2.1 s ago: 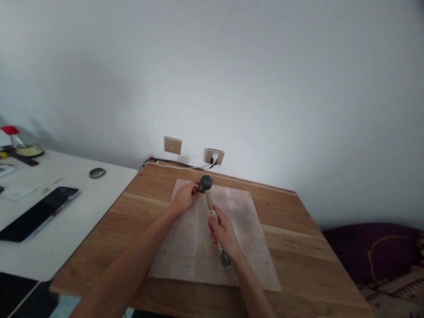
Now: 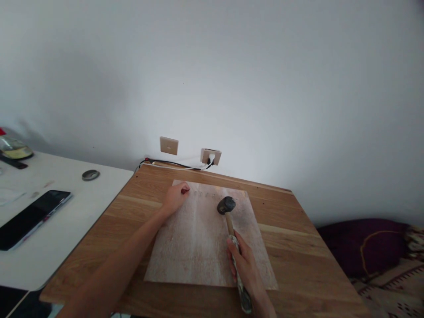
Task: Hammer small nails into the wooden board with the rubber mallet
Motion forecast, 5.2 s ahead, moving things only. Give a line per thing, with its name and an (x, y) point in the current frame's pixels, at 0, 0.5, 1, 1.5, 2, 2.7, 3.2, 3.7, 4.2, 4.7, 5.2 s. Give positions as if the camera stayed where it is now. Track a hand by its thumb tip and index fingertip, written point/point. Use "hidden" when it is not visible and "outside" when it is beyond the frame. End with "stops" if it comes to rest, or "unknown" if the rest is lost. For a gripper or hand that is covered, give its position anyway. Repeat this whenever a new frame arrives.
black rubber mallet with white-wrapped handle: (233, 239) (224, 230) (201, 213) (226, 230) (232, 236) (236, 238) (307, 250) (298, 247) (231, 229) (235, 226) (235, 226)
pale square wooden board: (209, 225) (209, 225) (209, 225) (209, 225) (209, 225) (216, 228) (282, 236) (274, 233) (215, 220) (212, 221) (212, 221)
bunch of small metal nails: (204, 194) (204, 194) (204, 194) (204, 194) (204, 194) (204, 194) (270, 205) (267, 202) (215, 190) stops
left hand: (192, 191)/(190, 191) (187, 194)/(190, 194) (185, 195)/(190, 186) (187, 195)/(191, 186) (186, 193)/(188, 186) (183, 232)/(185, 219) (243, 250)/(248, 235) (246, 261)/(251, 246) (166, 237)/(171, 227) (186, 212)/(187, 208) (192, 191)/(195, 188)
right hand: (225, 236)/(227, 244) (216, 230)/(215, 231) (195, 214)/(193, 211) (224, 223)/(217, 223) (227, 234)/(233, 227) (257, 276)/(257, 259) (338, 295)/(339, 278) (344, 298)/(331, 279) (268, 278)/(266, 266) (221, 242)/(218, 231) (225, 240)/(223, 228)

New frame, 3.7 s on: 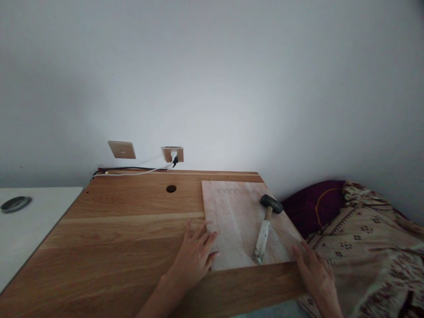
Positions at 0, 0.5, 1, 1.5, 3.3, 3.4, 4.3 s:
black rubber mallet with white-wrapped handle: (266, 223) (201, 225) stops
pale square wooden board: (244, 217) (185, 220) (181, 223) stops
bunch of small metal nails: (232, 191) (180, 190) (179, 191) (179, 191) (171, 188) (171, 188) hidden
left hand: (217, 253)/(221, 237) (128, 255)/(135, 241) (148, 222)/(151, 215) (159, 195)/(162, 191) (167, 195)/(169, 196) (167, 194)/(169, 198) unknown
right hand: (301, 257)/(292, 243) (237, 263)/(237, 251) (191, 242)/(187, 231) (195, 238)/(193, 227) (183, 188)/(178, 191) (181, 188)/(176, 191) (170, 183)/(164, 182)

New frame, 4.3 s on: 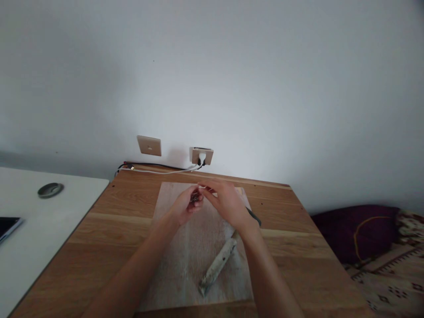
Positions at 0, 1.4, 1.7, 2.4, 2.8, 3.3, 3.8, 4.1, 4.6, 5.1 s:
black rubber mallet with white-wrapped handle: (232, 241) (170, 232) (176, 235) (176, 235) (234, 260) (165, 260) (110, 267) (96, 258) (118, 248) (136, 244)
pale square wooden board: (204, 232) (152, 226) (158, 227) (205, 251) stops
bunch of small metal nails: hidden (137, 238) (212, 272) (212, 272) (212, 272) (212, 272) (212, 272) hidden hidden hidden
right hand: (201, 190)/(193, 188) (203, 288)/(199, 267) (213, 281)/(208, 267) (236, 285)/(235, 258) (252, 280)/(250, 254) (244, 279)/(239, 261) (205, 249)/(195, 244) (187, 233)/(178, 231) (183, 223)/(176, 226) (179, 205)/(175, 207)

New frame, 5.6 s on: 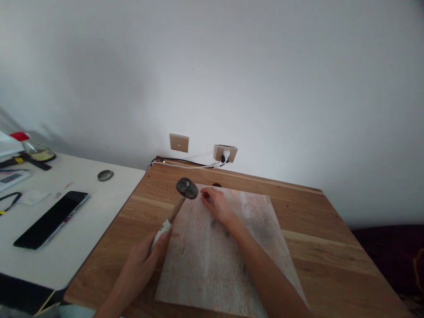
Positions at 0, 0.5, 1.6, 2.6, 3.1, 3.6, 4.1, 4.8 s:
black rubber mallet with white-wrapped handle: (169, 223) (173, 219) (174, 218) (189, 215) (183, 214) (184, 216) (196, 213) (193, 215)
left hand: (167, 233)/(170, 239) (171, 229)/(175, 236) (168, 230)/(170, 238) (184, 225)/(181, 233) (178, 224)/(180, 234) (179, 227)/(181, 235) (190, 224)/(188, 231) (187, 225)/(187, 234)
right hand: (204, 198)/(198, 195) (203, 198)/(198, 195) (214, 202)/(208, 202) (218, 220)/(210, 217) (220, 198)/(215, 196) (217, 201)/(213, 200) (219, 203)/(220, 202) (228, 203)/(221, 202)

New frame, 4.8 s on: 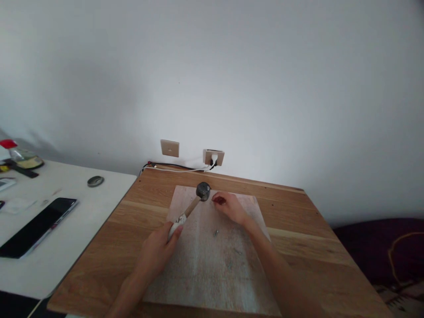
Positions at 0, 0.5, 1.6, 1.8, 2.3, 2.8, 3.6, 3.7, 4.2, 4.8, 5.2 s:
black rubber mallet with white-wrapped handle: (184, 217) (182, 219) (192, 215) (192, 216) (189, 214) (190, 217) (201, 216) (201, 216) (196, 216) (193, 216) (204, 216)
left hand: (176, 228)/(177, 236) (175, 230)/(176, 239) (186, 225)/(183, 232) (186, 225)/(183, 232) (183, 224)/(183, 231) (185, 226)/(184, 234) (195, 226)/(192, 232) (195, 226)/(192, 232) (193, 225)/(190, 232) (189, 225)/(187, 234) (199, 223)/(197, 231)
right hand: (217, 205)/(210, 204) (213, 202)/(210, 203) (223, 210)/(217, 201) (220, 230)/(211, 228) (223, 236)/(217, 236) (224, 202)/(219, 202) (226, 207)/(222, 196) (231, 210)/(226, 204) (231, 215)/(223, 212) (221, 204)/(221, 202) (227, 208)/(224, 197)

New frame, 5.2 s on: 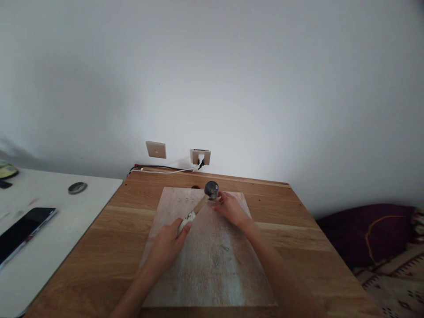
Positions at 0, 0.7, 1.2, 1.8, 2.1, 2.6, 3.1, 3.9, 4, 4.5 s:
black rubber mallet with white-wrapped handle: (192, 216) (196, 215) (195, 214) (196, 217) (201, 216) (204, 217) (201, 215) (201, 216) (202, 216) (214, 218)
left hand: (186, 223)/(185, 232) (190, 223)/(188, 232) (192, 224)/(189, 235) (192, 225)/(190, 234) (196, 224)/(194, 232) (198, 224)/(196, 232) (196, 223)/(195, 232) (197, 224)/(195, 233) (197, 224)/(196, 232) (209, 225)/(206, 233)
right hand: (215, 206)/(213, 196) (227, 234)/(224, 236) (224, 202)/(217, 200) (223, 203)/(219, 201) (223, 203)/(221, 192) (224, 257)/(213, 255) (232, 217)/(226, 216) (231, 204)/(226, 202) (231, 204)/(227, 197) (243, 213)/(243, 200)

